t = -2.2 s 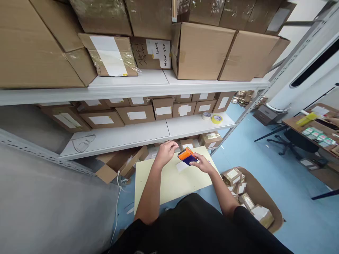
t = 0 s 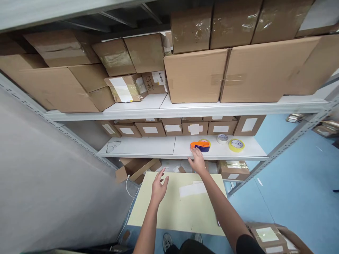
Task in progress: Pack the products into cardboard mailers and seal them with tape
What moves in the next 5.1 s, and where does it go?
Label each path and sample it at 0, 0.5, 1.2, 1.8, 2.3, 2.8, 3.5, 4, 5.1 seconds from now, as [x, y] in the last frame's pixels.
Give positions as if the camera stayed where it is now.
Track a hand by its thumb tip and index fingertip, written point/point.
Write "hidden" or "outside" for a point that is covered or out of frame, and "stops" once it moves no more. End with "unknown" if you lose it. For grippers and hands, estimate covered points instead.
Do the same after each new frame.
green product box: hidden outside outside outside outside outside [139, 210] [167, 192] [162, 190]
left hand: [167, 176]/[166, 169] [134, 201]/[133, 192] outside outside outside outside [139, 227]/[135, 210] [165, 204]/[164, 190] [163, 196]/[165, 193]
right hand: [189, 157]/[189, 149] [155, 188]/[154, 181] outside outside outside outside [146, 220]/[144, 205] [171, 201]/[170, 191] [168, 186]/[167, 186]

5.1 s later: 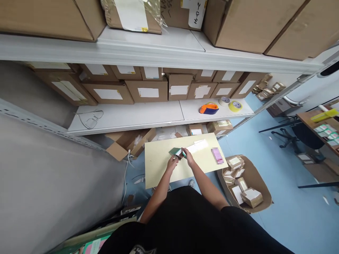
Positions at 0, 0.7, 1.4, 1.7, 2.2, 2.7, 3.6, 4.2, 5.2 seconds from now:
green product box: [177, 153] [176, 156] [178, 154] [179, 155] [180, 156] [180, 157] [182, 159] stops
pink tumbler: hidden hidden hidden [179, 156] [179, 156] [182, 154] [188, 150] [196, 139] [198, 144]
left hand: [178, 158]/[177, 155] [178, 162]/[173, 150] [176, 150]/[175, 147] [176, 152]/[177, 150] [181, 163]/[178, 149] unknown
right hand: [183, 148]/[180, 149] [175, 154]/[176, 149] [180, 157]/[180, 152] [184, 154]/[183, 152] [183, 156]/[182, 153] unknown

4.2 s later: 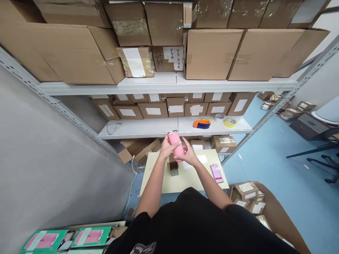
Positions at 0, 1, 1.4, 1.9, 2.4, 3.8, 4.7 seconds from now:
pink tumbler: [176, 144] [178, 149] [175, 153] [172, 160] [174, 162] hidden hidden
left hand: [179, 142]/[172, 131] [179, 143]/[172, 134] [176, 151]/[171, 141] [173, 161]/[170, 152] [175, 165]/[174, 157] [171, 169]/[173, 164] [171, 169]/[174, 165]
right hand: [175, 157]/[182, 138] [178, 160]/[183, 140] [180, 164]/[182, 150] [177, 166]/[178, 167] [178, 165]/[179, 168] [177, 168]/[178, 166] [178, 169]/[178, 170]

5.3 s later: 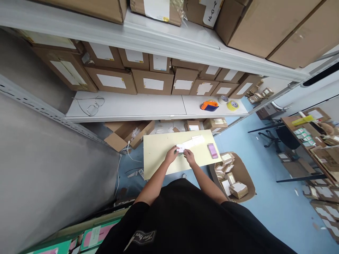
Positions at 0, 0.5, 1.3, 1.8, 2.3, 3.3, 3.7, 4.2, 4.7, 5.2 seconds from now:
orange and blue tape dispenser: [209, 106] [209, 106] [209, 106] [209, 106] [204, 105] [203, 130] [196, 136] [188, 148] [192, 151] [201, 147]
green product box: [180, 151] [159, 141] [145, 139] [151, 140] stops
left hand: [178, 152]/[180, 148] [157, 144]/[155, 137] [157, 139]/[154, 132] [192, 134]/[190, 126] [190, 143]/[185, 135] [185, 137]/[182, 130] [182, 132]/[180, 126] [189, 130]/[189, 131] [194, 136]/[192, 138] [206, 133]/[205, 136]
right hand: [184, 151]/[183, 151] [161, 142]/[162, 143] [172, 141]/[171, 137] [207, 125]/[206, 119] [206, 109]/[205, 104] [207, 136]/[207, 133] [200, 142]/[202, 137] [192, 152]/[196, 153] [197, 157]/[197, 155] [209, 153]/[207, 148]

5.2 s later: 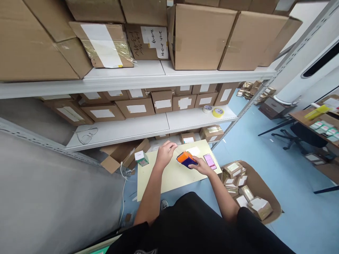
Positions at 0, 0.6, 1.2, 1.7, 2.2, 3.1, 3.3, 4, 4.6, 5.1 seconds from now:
orange and blue tape dispenser: [186, 159] [192, 162] [197, 167] [199, 167] stops
left hand: [176, 146]/[177, 149] [184, 159]/[183, 158] [191, 179]/[185, 173] [182, 185]/[179, 183] [170, 184]/[165, 179] outside unknown
right hand: [189, 166]/[188, 161] [195, 167]/[195, 161] [198, 168]/[199, 168] unknown

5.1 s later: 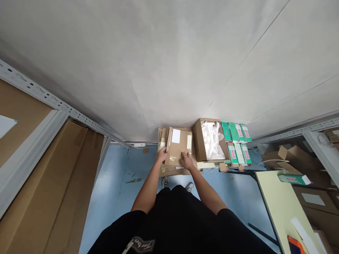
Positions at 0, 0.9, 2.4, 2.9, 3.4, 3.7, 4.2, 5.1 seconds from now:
brown cardboard mailer: [179, 147] [182, 141] [312, 209] [315, 199] [301, 197] [312, 206] [311, 212] [303, 199]
right hand: [181, 161]/[182, 152] [198, 153]/[198, 144] [326, 244]/[329, 234] [319, 220]/[327, 224] [294, 210]/[300, 209] [299, 213]/[307, 210] [311, 233]/[315, 227] [315, 215]/[320, 216]

